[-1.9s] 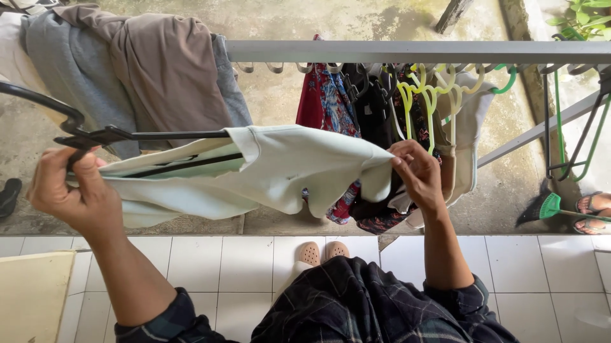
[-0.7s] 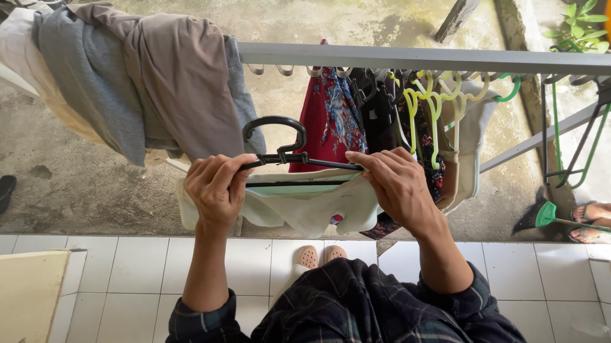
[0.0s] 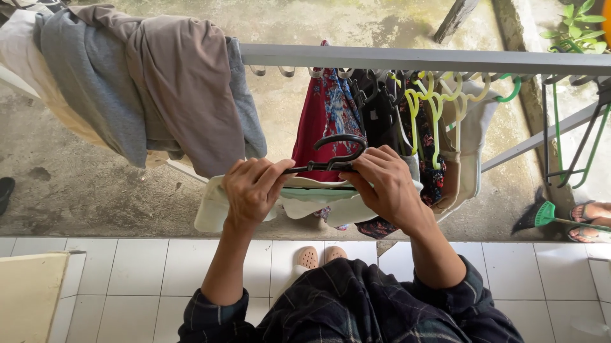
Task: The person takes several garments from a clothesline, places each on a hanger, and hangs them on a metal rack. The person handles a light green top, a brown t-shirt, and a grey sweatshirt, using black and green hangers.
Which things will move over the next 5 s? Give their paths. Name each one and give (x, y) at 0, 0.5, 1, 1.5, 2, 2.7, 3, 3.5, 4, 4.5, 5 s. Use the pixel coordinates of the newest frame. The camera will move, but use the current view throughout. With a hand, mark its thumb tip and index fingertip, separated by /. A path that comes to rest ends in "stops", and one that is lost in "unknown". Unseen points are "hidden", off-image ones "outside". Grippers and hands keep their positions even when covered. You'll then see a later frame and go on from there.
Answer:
light green top: (305, 202) (306, 185) (326, 167) (322, 167) (304, 178) (267, 183) (268, 180) (302, 161) (321, 151) stops
black hanger: (320, 169) (359, 142) (362, 129) (330, 125) (313, 118) (290, 118) (290, 114) (318, 123) (339, 117) (338, 112) (334, 112)
left hand: (294, 172)/(294, 162) (273, 173)/(254, 149) (346, 251)/(343, 206) (344, 248)/(307, 198) (277, 217)/(282, 217) (213, 211)/(219, 203) (227, 209)/(233, 199) (274, 202)/(283, 195) (294, 200)/(303, 193) (297, 202)/(302, 200) (291, 204)/(292, 205)
right hand: (342, 172)/(346, 173) (374, 154)/(370, 164) (365, 148)/(356, 137) (324, 140)/(321, 126) (303, 132)/(304, 123) (281, 136)/(280, 129) (284, 134)/(281, 126) (314, 146)/(309, 140) (338, 133)/(333, 126) (340, 126)/(333, 120) (345, 130)/(340, 118)

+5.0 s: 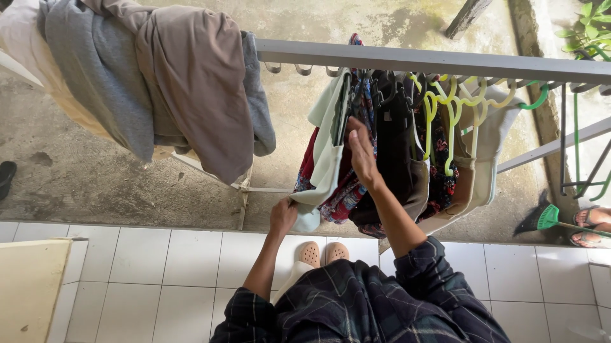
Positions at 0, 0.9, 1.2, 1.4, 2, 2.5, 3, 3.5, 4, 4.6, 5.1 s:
light green top: (327, 152) (312, 159) (315, 157) (319, 158) (342, 139) (337, 134) (334, 129) (344, 126) (340, 130) (334, 135) (334, 124)
red floral garment: (348, 181) (368, 153) (371, 148) (371, 144) (372, 115) (379, 101) (377, 108) (376, 121) (378, 114) (369, 107) (369, 107)
left hand: (297, 202)/(297, 202) (259, 188)/(259, 196) (245, 185)/(244, 183) (259, 193)/(259, 197) (358, 192)/(331, 166) (363, 166)/(355, 147) (352, 162)/(345, 144) (349, 161)/(343, 145) (359, 166)/(350, 152) (361, 171)/(353, 154) (351, 173)/(344, 148)
right hand: (357, 130)/(351, 117) (386, 168)/(390, 151) (387, 168)/(398, 151) (373, 163)/(384, 154) (358, 131)/(362, 122) (352, 128)/(353, 110) (362, 126)/(379, 108) (372, 131)/(391, 115) (362, 140)/(353, 129) (365, 155)/(355, 141) (350, 155)/(340, 145)

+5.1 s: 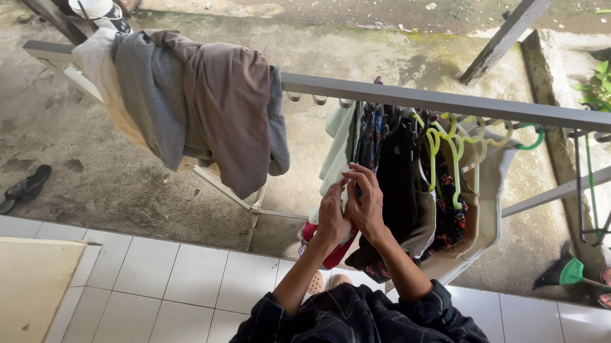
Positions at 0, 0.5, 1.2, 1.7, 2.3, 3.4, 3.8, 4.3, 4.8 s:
light green top: (339, 152) (322, 190) stops
brown t-shirt: (231, 110) (231, 110) (222, 90) (231, 88) (242, 80) (304, 141) (300, 133) (318, 169) (349, 206)
left hand: (352, 199)/(347, 175) (277, 145)/(271, 125) (230, 93)/(209, 78) (225, 83)/(223, 84) (287, 110)/(285, 109) (268, 135)/(266, 125) (298, 162)/(294, 152) (314, 184)/(316, 177) (344, 215)/(348, 200)
right hand: (352, 182)/(342, 172) (291, 129)/(281, 119) (238, 70)/(242, 76) (251, 66)/(251, 66) (268, 63)/(279, 40) (305, 180)/(309, 148) (310, 206)/(309, 172) (332, 207)/(328, 188) (352, 201)/(390, 164)

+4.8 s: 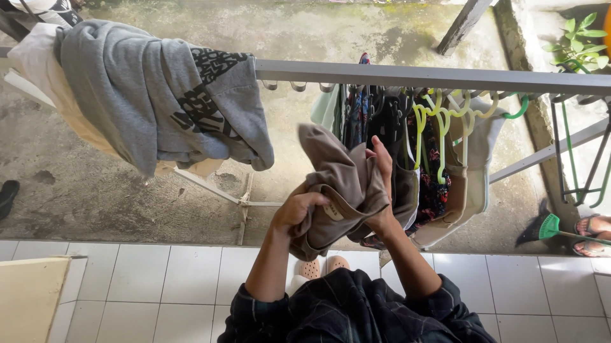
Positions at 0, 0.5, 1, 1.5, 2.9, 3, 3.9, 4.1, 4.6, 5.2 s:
brown t-shirt: (339, 191) (337, 202) (348, 194) (347, 189) (367, 173) (371, 175) (372, 176) (386, 180) (389, 179) (408, 180)
left hand: (335, 200)/(337, 185) (337, 183)/(337, 171) (322, 209)/(320, 198) (307, 178)/(315, 179) (291, 104)/(274, 117) (301, 100)/(290, 116) (325, 125)/(322, 124) (333, 138)/(332, 137) (358, 128)/(352, 120) (390, 164)/(395, 146)
right hand: (342, 186)/(377, 143) (352, 184)/(368, 186) (385, 151)/(379, 171) (398, 152)/(395, 168) (475, 127)/(474, 128) (463, 119)/(465, 120) (436, 139)/(438, 136) (480, 151)/(477, 150) (450, 142)/(461, 126) (462, 153)/(471, 141)

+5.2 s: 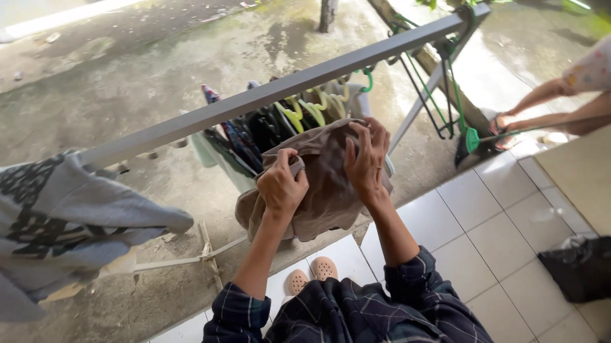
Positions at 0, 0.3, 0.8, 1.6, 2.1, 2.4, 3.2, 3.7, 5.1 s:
brown t-shirt: (320, 181) (329, 179) (330, 178) (329, 179) (327, 177) (322, 180) (311, 193) (300, 201) (263, 234)
black hanger: (437, 81) (437, 81) (431, 71) (433, 70) (421, 106) (417, 133) (404, 189) (391, 202) (264, 191)
left hand: (301, 172)/(294, 155) (301, 175)/(295, 159) (300, 176)/(294, 159) (301, 178)/(295, 160) (297, 180)/(290, 162) (272, 168)/(264, 163) (242, 170)/(244, 178) (237, 171)/(241, 175) (172, 201)/(175, 208)
right hand: (350, 137)/(352, 123) (421, 109)/(432, 94) (437, 114)/(445, 96) (441, 111)/(444, 100) (436, 155)/(436, 147) (426, 187)/(428, 181) (407, 198)/(407, 199) (414, 218)/(407, 198) (299, 171)/(290, 178)

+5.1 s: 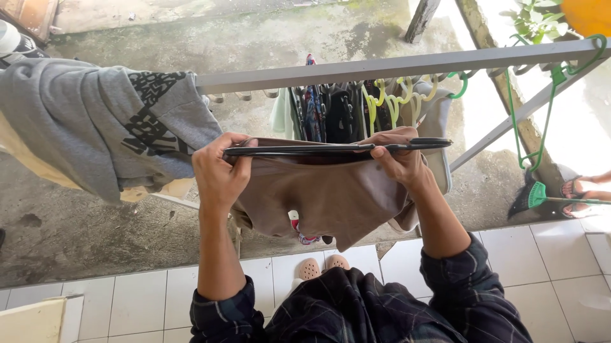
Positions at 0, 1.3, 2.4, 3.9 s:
brown t-shirt: (320, 195) (269, 215) (262, 220) (302, 217)
black hanger: (344, 151) (283, 182) (278, 203) (276, 182)
left hand: (253, 140)/(253, 148) (160, 159)/(169, 164) (183, 186)/(195, 187) (231, 208)/(226, 209)
right hand: (375, 147)/(359, 154) (324, 185)/(302, 188) (295, 211)/(280, 204) (326, 182)/(322, 165)

